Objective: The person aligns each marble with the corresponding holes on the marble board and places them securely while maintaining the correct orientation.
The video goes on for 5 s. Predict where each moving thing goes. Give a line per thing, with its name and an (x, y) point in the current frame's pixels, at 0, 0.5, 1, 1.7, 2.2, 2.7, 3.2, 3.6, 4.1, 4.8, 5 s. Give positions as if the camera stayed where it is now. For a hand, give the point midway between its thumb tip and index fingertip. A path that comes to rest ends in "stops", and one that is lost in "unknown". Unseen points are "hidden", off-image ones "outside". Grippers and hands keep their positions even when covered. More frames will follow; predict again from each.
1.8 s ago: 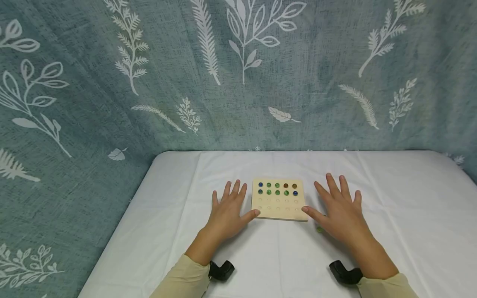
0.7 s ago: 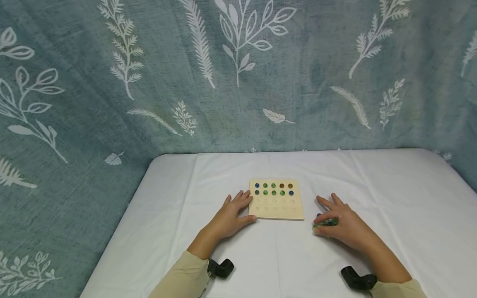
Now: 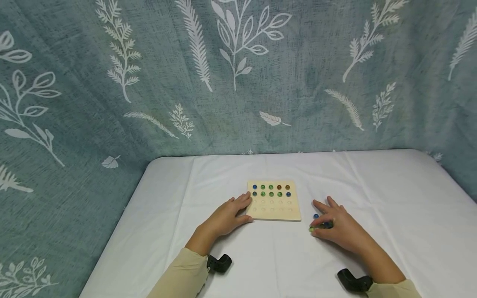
yellow-green glass marble: (312, 229) (298, 213) (263, 201) (255, 201) stops
blue glass marble: (315, 216) (315, 216) (315, 216) (315, 216) (315, 216) (315, 216) (315, 216) hidden hidden (299, 203) (281, 203)
right hand: (313, 228) (300, 212) (267, 199) (259, 200) (259, 199) (296, 195) (319, 209) (318, 216) (318, 218) (300, 203) (285, 203)

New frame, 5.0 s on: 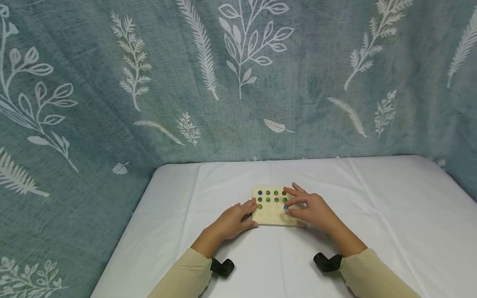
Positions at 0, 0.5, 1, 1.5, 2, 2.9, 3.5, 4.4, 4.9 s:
blue glass marble: (286, 208) (265, 214) (262, 215) stops
right hand: (289, 207) (267, 212) (264, 215) (264, 215) (266, 213) (300, 205) (336, 212) (340, 224) (338, 223)

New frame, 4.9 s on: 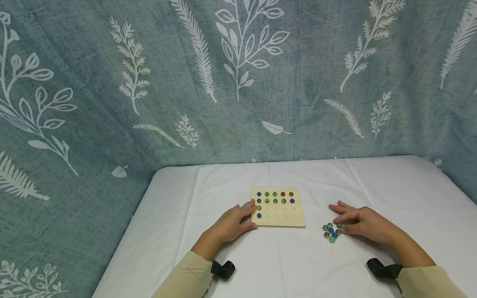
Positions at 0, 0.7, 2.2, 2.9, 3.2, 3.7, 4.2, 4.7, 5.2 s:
green glass marble: (339, 225) (339, 222) (268, 208) stops
right hand: (336, 223) (336, 219) (271, 205) (270, 207) (270, 207) (275, 204) (307, 198) (329, 205) (330, 216)

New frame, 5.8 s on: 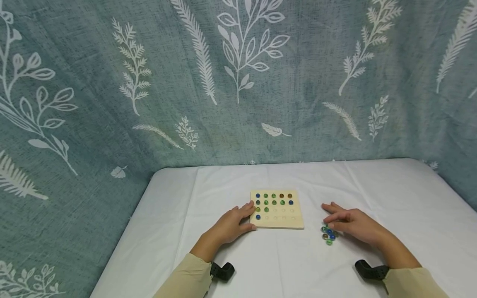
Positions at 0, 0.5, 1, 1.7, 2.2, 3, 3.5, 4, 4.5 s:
green glass marble: (328, 226) (328, 226) (328, 226) (328, 225) (327, 223) (322, 216) (298, 208) (273, 212) (267, 217)

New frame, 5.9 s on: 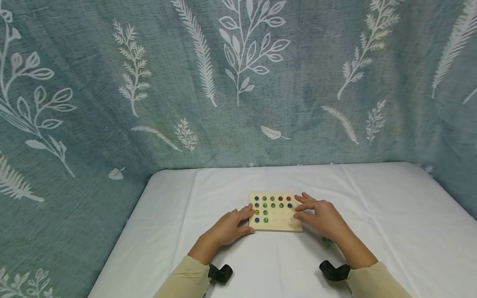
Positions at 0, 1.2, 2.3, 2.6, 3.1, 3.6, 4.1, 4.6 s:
dark green-red glass marble: (335, 236) (335, 236) (335, 236) (335, 236) (335, 236) (323, 217) (288, 206) (276, 211)
right hand: (297, 211) (336, 228) (332, 233) (332, 233) (332, 233) (321, 213) (289, 203) (278, 208)

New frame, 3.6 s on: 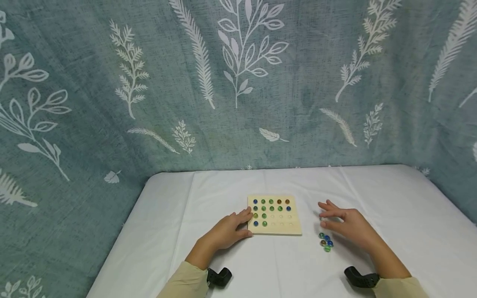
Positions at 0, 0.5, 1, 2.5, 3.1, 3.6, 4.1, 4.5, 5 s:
dark green-red glass marble: (322, 219) (287, 208) (275, 213) stops
right hand: (320, 215) (287, 206) (277, 211) (279, 212) (314, 212) (322, 229) (320, 231) stops

